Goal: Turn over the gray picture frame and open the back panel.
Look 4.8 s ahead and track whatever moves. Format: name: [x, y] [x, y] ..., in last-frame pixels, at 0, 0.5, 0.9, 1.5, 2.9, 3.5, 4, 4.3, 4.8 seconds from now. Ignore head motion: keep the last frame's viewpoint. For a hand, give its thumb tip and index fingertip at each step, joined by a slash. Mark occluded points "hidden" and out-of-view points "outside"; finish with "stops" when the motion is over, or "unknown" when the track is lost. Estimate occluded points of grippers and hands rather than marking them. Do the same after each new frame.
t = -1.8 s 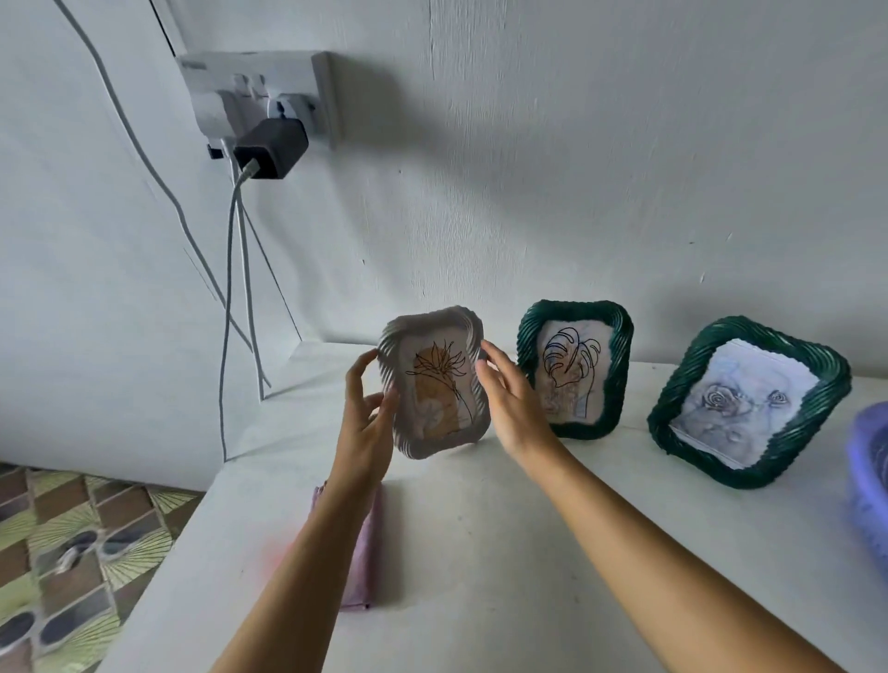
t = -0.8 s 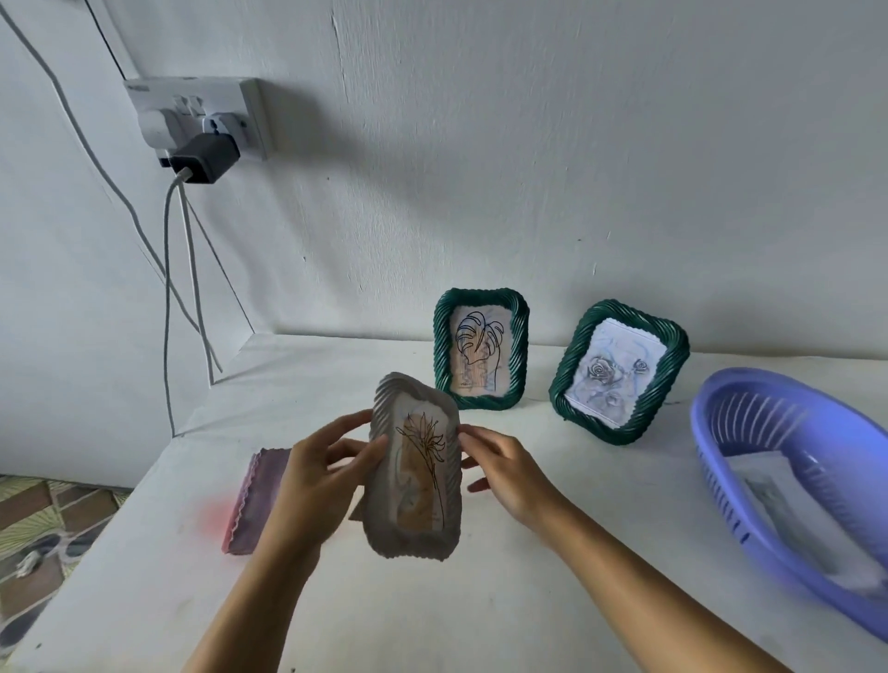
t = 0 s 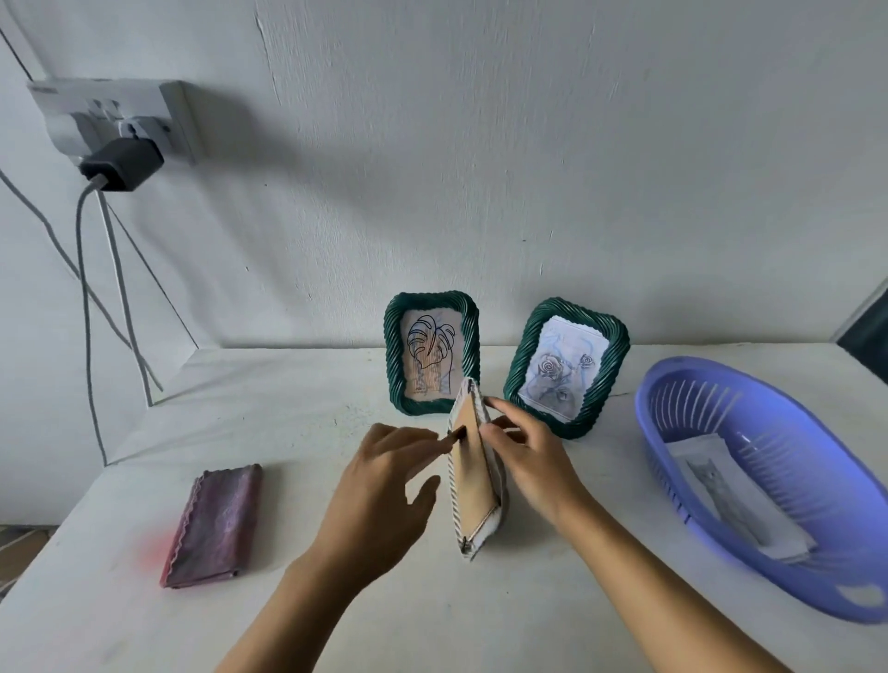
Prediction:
gray picture frame: [477, 469] [442, 497] [437, 502] stops
brown cardboard back panel: [472, 472] [439, 494] [436, 503] stops
left hand: [442, 478]/[460, 440] [443, 493]/[443, 483] [436, 529]/[446, 519] [426, 488]/[405, 448] [399, 532]/[391, 483] [388, 547]/[390, 500] [376, 542]/[391, 502] [390, 525]/[390, 499] [458, 511]/[438, 468]
right hand: [474, 422]/[479, 395] [488, 488]/[490, 495] [485, 498]/[477, 479] [471, 468]/[468, 448] [471, 506]/[476, 471] [472, 543]/[468, 497] [494, 535]/[471, 505] [488, 521]/[479, 488] [487, 506]/[482, 478]

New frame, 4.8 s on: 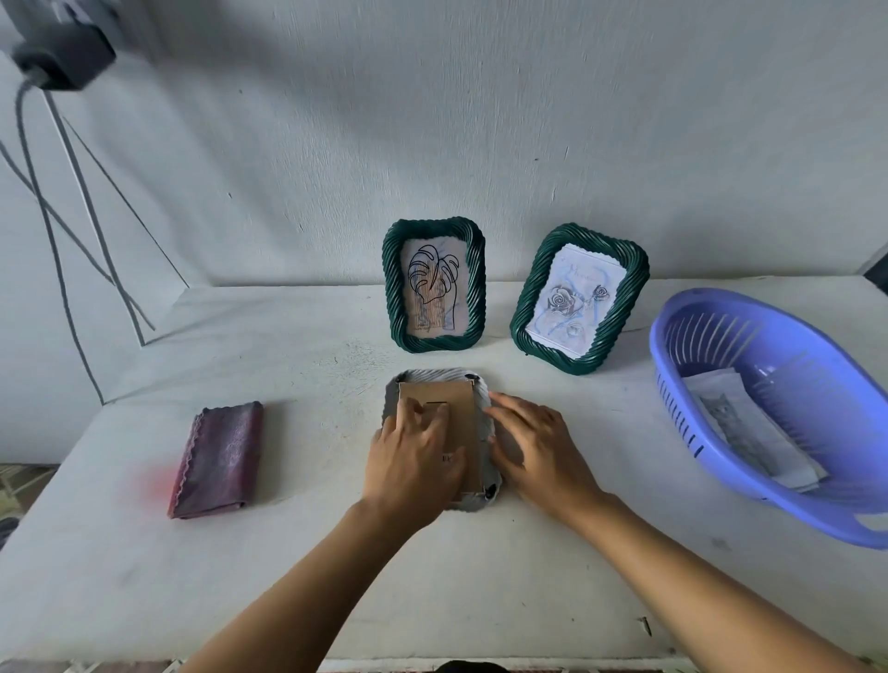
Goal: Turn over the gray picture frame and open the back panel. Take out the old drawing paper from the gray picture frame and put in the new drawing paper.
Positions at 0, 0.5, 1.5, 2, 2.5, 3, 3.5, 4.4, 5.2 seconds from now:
brown cardboard back panel: [438, 438] [439, 426] [329, 458] stops
orange flower drawing paper: hidden hidden [438, 437] [438, 437] [439, 438] [441, 439] [442, 440] [447, 439] [632, 430]
left hand: [463, 445]/[443, 404] [443, 424]/[447, 402] [344, 461]/[337, 431] [384, 422]/[382, 415] [388, 427]/[382, 414] [408, 428]/[397, 408] [413, 434]/[397, 392] [421, 434]/[429, 402] [589, 417]/[592, 388]
right hand: [493, 440]/[487, 414] [494, 441]/[483, 409] [492, 434]/[481, 410] [470, 410]/[482, 406] [450, 424]/[472, 404] [453, 426]/[472, 409] [464, 414]/[477, 412] [618, 371]/[620, 354] [706, 390]/[696, 361]

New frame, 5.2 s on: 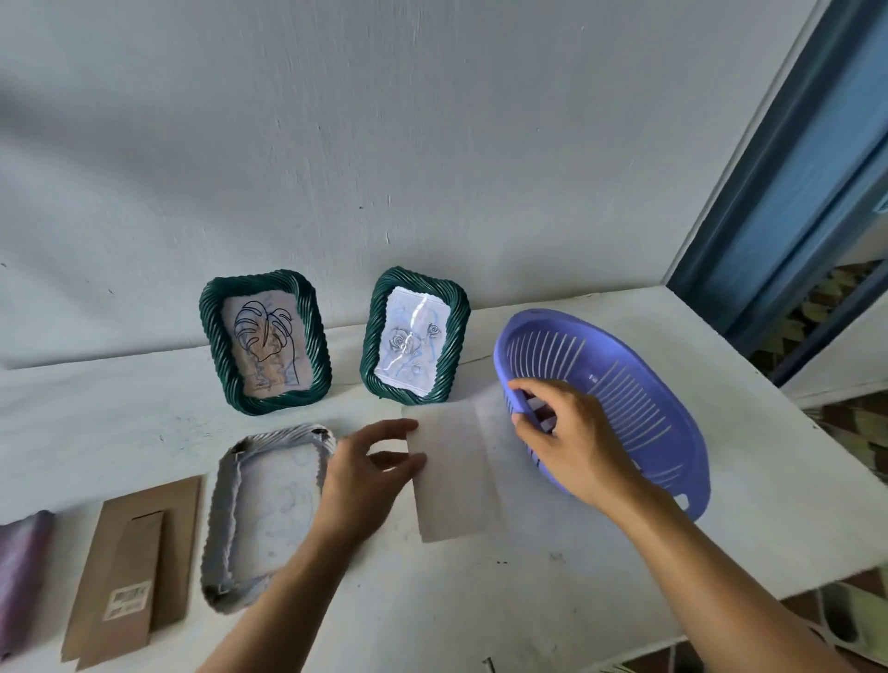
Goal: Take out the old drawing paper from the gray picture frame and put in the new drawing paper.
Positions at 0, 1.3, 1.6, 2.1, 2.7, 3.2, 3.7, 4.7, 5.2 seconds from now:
orange flower drawing paper: [451, 469] [489, 482] [490, 481] [499, 479] stops
cat drawing paper: [571, 437] [571, 437] [571, 437] [565, 443] [568, 445] [569, 440] [542, 374] [260, 498] [275, 510]
purple plastic basket: [604, 413] [590, 422] [589, 424] stops
left hand: [423, 459]/[421, 429] [488, 497]/[472, 460] [487, 497]/[472, 459] [499, 418]/[481, 383] [519, 413]/[497, 368] [522, 416]/[497, 369] [487, 399]/[483, 380] [228, 500]/[208, 448] [259, 514]/[250, 473]
right hand: [520, 414]/[510, 388] [496, 433]/[498, 403] [490, 435]/[495, 402] [566, 412]/[578, 395] [562, 428]/[578, 407] [579, 403]/[578, 391] [565, 337]/[567, 349] [289, 489]/[286, 470] [305, 504]/[306, 480]

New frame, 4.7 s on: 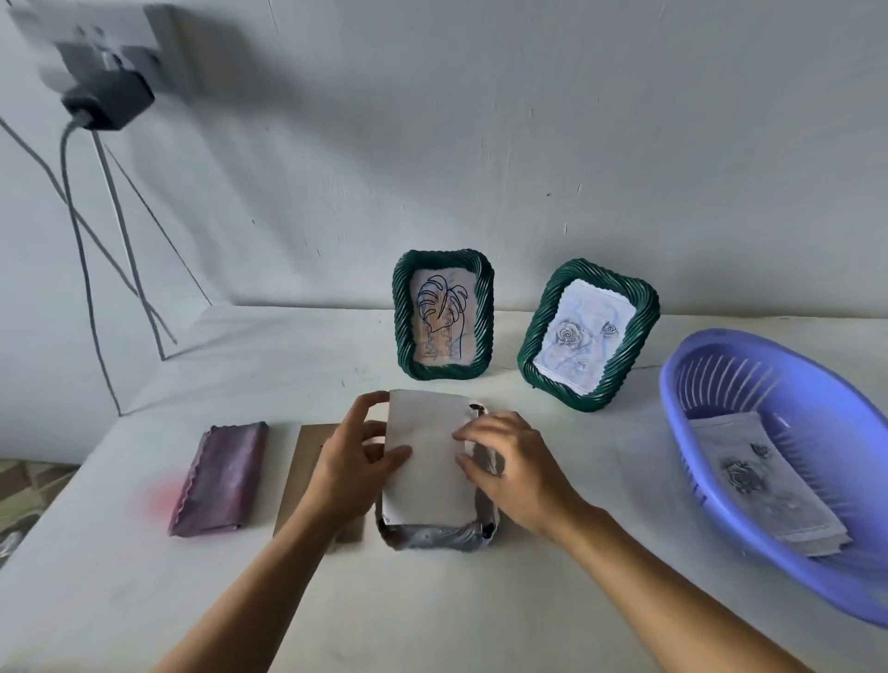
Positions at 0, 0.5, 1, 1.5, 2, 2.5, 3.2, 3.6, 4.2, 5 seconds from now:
left hand: [403, 451]/[395, 401] [424, 470]/[417, 432] [414, 477]/[419, 432] [415, 483]/[417, 438] [416, 483]/[418, 437] [415, 485]/[418, 439] [415, 484]/[418, 437] [415, 484]/[418, 438] [380, 463]/[386, 427] [318, 476]/[328, 453]
right hand: [458, 455]/[454, 437] [464, 472]/[463, 450] [471, 469]/[466, 445] [471, 479]/[471, 448] [472, 487]/[473, 450] [473, 492]/[472, 457] [483, 491]/[473, 468] stops

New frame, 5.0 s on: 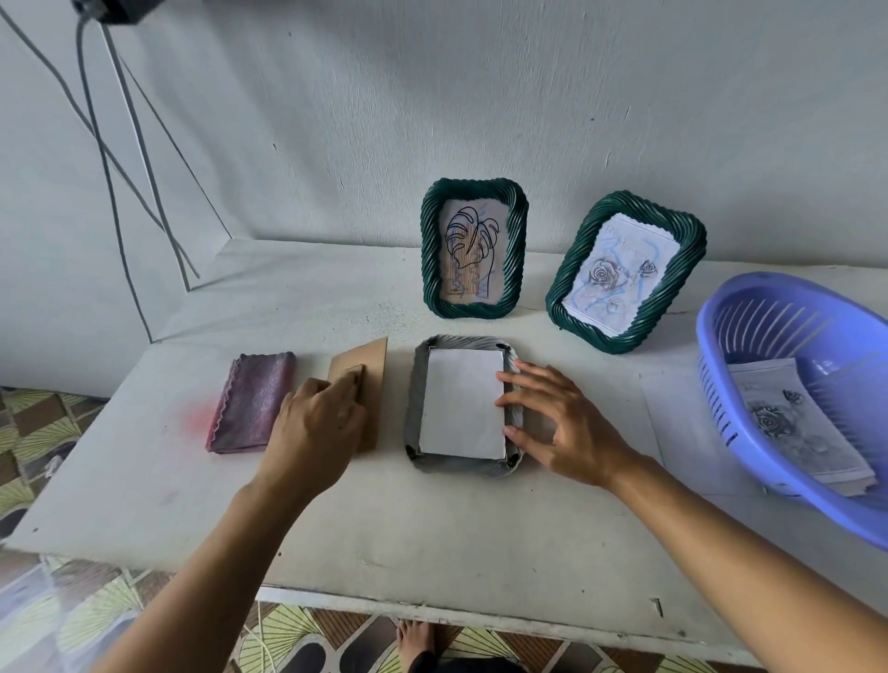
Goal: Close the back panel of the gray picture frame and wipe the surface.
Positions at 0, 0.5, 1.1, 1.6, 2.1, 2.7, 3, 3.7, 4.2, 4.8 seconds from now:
brown cardboard back panel: [355, 397] [423, 401] [465, 406] [465, 406] [470, 402] [476, 402] [474, 403] stops
left hand: [348, 401]/[357, 382] [417, 402]/[435, 376] [478, 406]/[474, 408] [483, 404]/[477, 403] [488, 402]/[483, 396] [476, 424]/[472, 380] [450, 472]/[464, 387] [440, 456]/[435, 398] [440, 452]/[434, 407] [437, 454]/[429, 406]
right hand: [506, 426]/[498, 405] [503, 425]/[499, 403] [510, 425]/[502, 403] [510, 425]/[501, 399] [514, 427]/[509, 379] [521, 426]/[512, 385] [518, 427]/[512, 388] [515, 431]/[510, 390] stops

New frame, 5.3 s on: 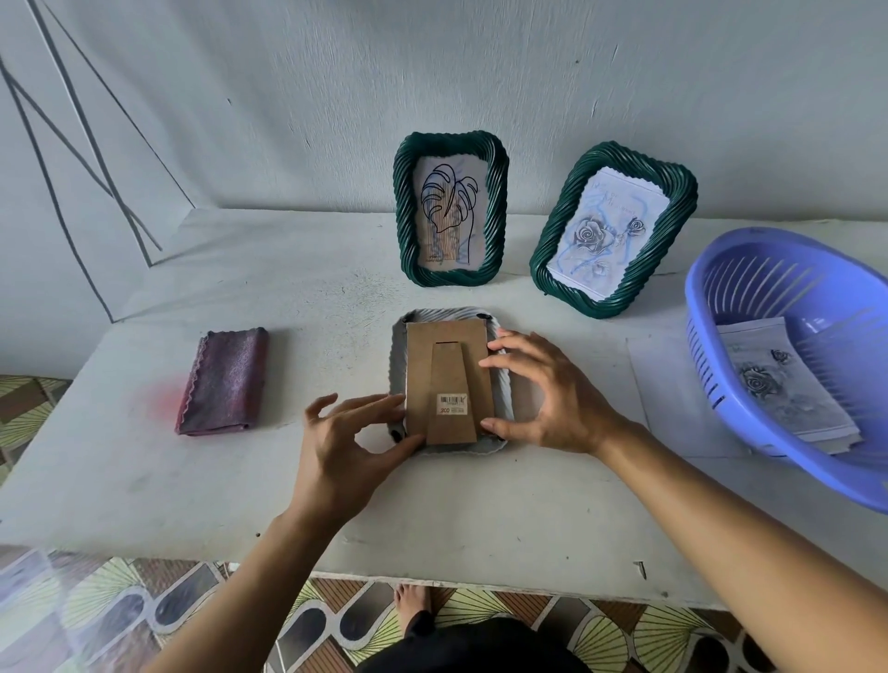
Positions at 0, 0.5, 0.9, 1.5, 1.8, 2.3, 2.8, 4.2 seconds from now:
left hand: [426, 439]/[407, 397] [425, 439]/[408, 414] [422, 439]/[411, 417] [422, 438]/[414, 411] [415, 407]/[411, 388] [419, 385]/[412, 384] [423, 383]/[408, 379] [423, 433]/[413, 415]
right hand: [483, 420]/[483, 362] [481, 417]/[486, 369] [480, 417]/[490, 372] [483, 418]/[490, 373] [486, 402]/[490, 374] [489, 393]/[489, 362] stops

